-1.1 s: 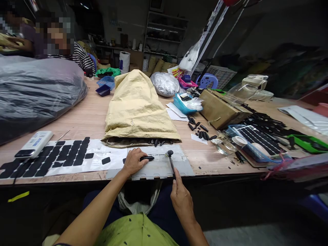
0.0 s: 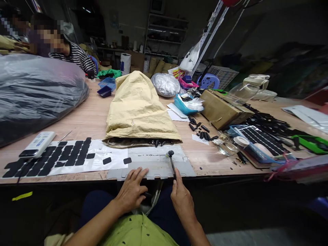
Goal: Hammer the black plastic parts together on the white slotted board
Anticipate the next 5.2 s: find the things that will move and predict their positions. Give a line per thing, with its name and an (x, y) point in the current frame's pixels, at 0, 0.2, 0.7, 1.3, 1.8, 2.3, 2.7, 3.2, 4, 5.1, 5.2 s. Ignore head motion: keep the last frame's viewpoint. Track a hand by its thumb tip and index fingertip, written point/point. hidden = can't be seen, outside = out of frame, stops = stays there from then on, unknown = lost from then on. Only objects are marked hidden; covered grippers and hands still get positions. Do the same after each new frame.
small mallet with black handle: (174, 169) (174, 169) (173, 169) (173, 169) (167, 170) (159, 172) (159, 170) (176, 166) stops
black plastic part: hidden hidden (158, 143) (151, 155) (148, 159) (147, 159) (147, 159) (148, 161) hidden hidden hidden
left hand: (143, 197)/(146, 193) (143, 196)/(145, 193) (160, 146)/(158, 145) (148, 157)/(147, 155) (146, 161)/(146, 158) (146, 161)/(147, 158) (146, 161)/(147, 159) (147, 164)/(147, 161) (148, 187)/(145, 183) (148, 160)/(149, 158) (147, 161)/(148, 159)
right hand: (175, 181)/(176, 169) (175, 181)/(176, 169) (176, 182)/(175, 169) (175, 181)/(175, 168) (170, 182)/(168, 170) (163, 185)/(161, 172) (164, 184)/(162, 171) (177, 177)/(178, 166) stops

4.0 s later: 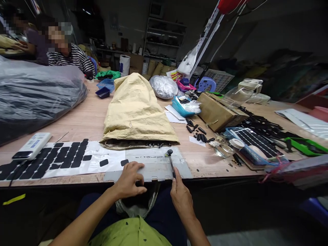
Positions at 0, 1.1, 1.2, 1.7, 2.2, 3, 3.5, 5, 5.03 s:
small mallet with black handle: (173, 169) (174, 169) (173, 168) (162, 172) (154, 176) (168, 172) stops
black plastic part: hidden (147, 161) (146, 161) (146, 161) (143, 161) (145, 176) hidden hidden hidden
left hand: (145, 190)/(143, 185) (145, 162)/(147, 160) (144, 163)/(146, 161) (144, 164)/(146, 160) (144, 164)/(146, 160) (145, 182)/(146, 176) (148, 184)/(148, 178) (146, 161)/(144, 157) (147, 161)/(144, 157)
right hand: (175, 179)/(175, 168) (175, 179)/(175, 168) (175, 179)/(175, 168) (164, 187)/(163, 173) (159, 190)/(157, 175) (170, 183)/(171, 171) stops

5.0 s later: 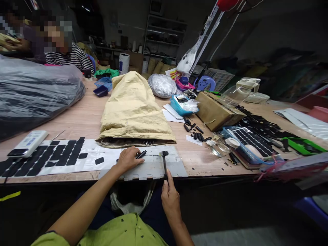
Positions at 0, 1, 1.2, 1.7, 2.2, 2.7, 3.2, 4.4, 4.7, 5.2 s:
small mallet with black handle: (166, 170) (153, 170) (148, 172) (168, 166) (169, 165) (169, 165) (169, 165) (169, 165) (169, 166) (164, 169)
black plastic part: (141, 155) (141, 157) (139, 157) (141, 157) (141, 157) (141, 158) (139, 189) hidden hidden hidden
left hand: (142, 159)/(140, 155) (141, 159)/(143, 156) (141, 159)/(143, 156) (142, 160)/(142, 157) (142, 160)/(142, 156) (141, 161)/(142, 158) (134, 193)/(137, 190) (143, 143)/(141, 144) (137, 157)/(138, 155) (139, 161)/(140, 158)
right hand: (165, 180)/(167, 170) (155, 183)/(155, 170) (151, 184)/(151, 171) (170, 177)/(171, 166) (171, 177)/(171, 166) (171, 177)/(171, 166) (171, 177)/(171, 166) (171, 178)/(171, 166) (171, 178)/(171, 166) (167, 181)/(167, 169)

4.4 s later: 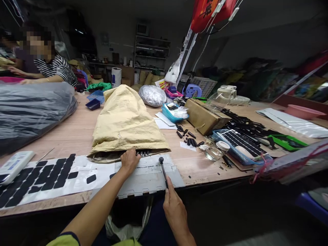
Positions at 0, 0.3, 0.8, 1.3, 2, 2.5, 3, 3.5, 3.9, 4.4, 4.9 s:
small mallet with black handle: (165, 176) (165, 178) (160, 181) (148, 187) (167, 179) stops
black plastic part: hidden (135, 168) (138, 171) (136, 172) (138, 172) (138, 175) (135, 206) hidden hidden hidden hidden
left hand: (137, 155)/(135, 156) (131, 171)/(132, 168) (134, 174)/(135, 171) (135, 174)/(136, 171) (135, 175)/(135, 172) (136, 177)/(136, 175) (130, 211)/(133, 204) (134, 198)/(134, 195) (142, 152)/(141, 154) (134, 171)/(134, 169) (136, 173)/(137, 169)
right hand: (169, 191)/(167, 177) (168, 191)/(167, 176) (164, 194)/(163, 181) (153, 202)/(150, 186) (169, 191)/(170, 179) stops

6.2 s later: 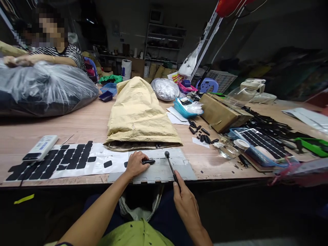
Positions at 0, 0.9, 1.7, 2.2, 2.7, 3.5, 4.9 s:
small mallet with black handle: (172, 170) (175, 171) (175, 171) (175, 170) (176, 170) (191, 162) (187, 159)
black plastic part: (149, 161) (149, 163) (145, 195) hidden hidden hidden hidden
left hand: (148, 164)/(148, 161) (150, 165)/(149, 162) (145, 199)/(147, 191) (163, 150)/(164, 144) (166, 144)/(164, 134) (136, 128)/(139, 119) (132, 128)/(126, 121)
right hand: (175, 182)/(174, 171) (177, 182)/(177, 171) (177, 182)/(177, 171) (177, 182)/(176, 171) (178, 182)/(177, 172) (194, 170)/(192, 163) (161, 126)/(160, 125)

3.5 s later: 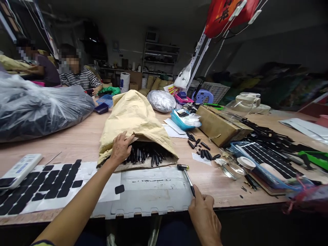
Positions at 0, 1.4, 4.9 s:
left hand: (130, 145)/(134, 134) (126, 143)/(120, 135) (115, 141)/(114, 139)
right hand: (195, 196)/(193, 186) (157, 141)/(157, 140) (161, 139)/(158, 142)

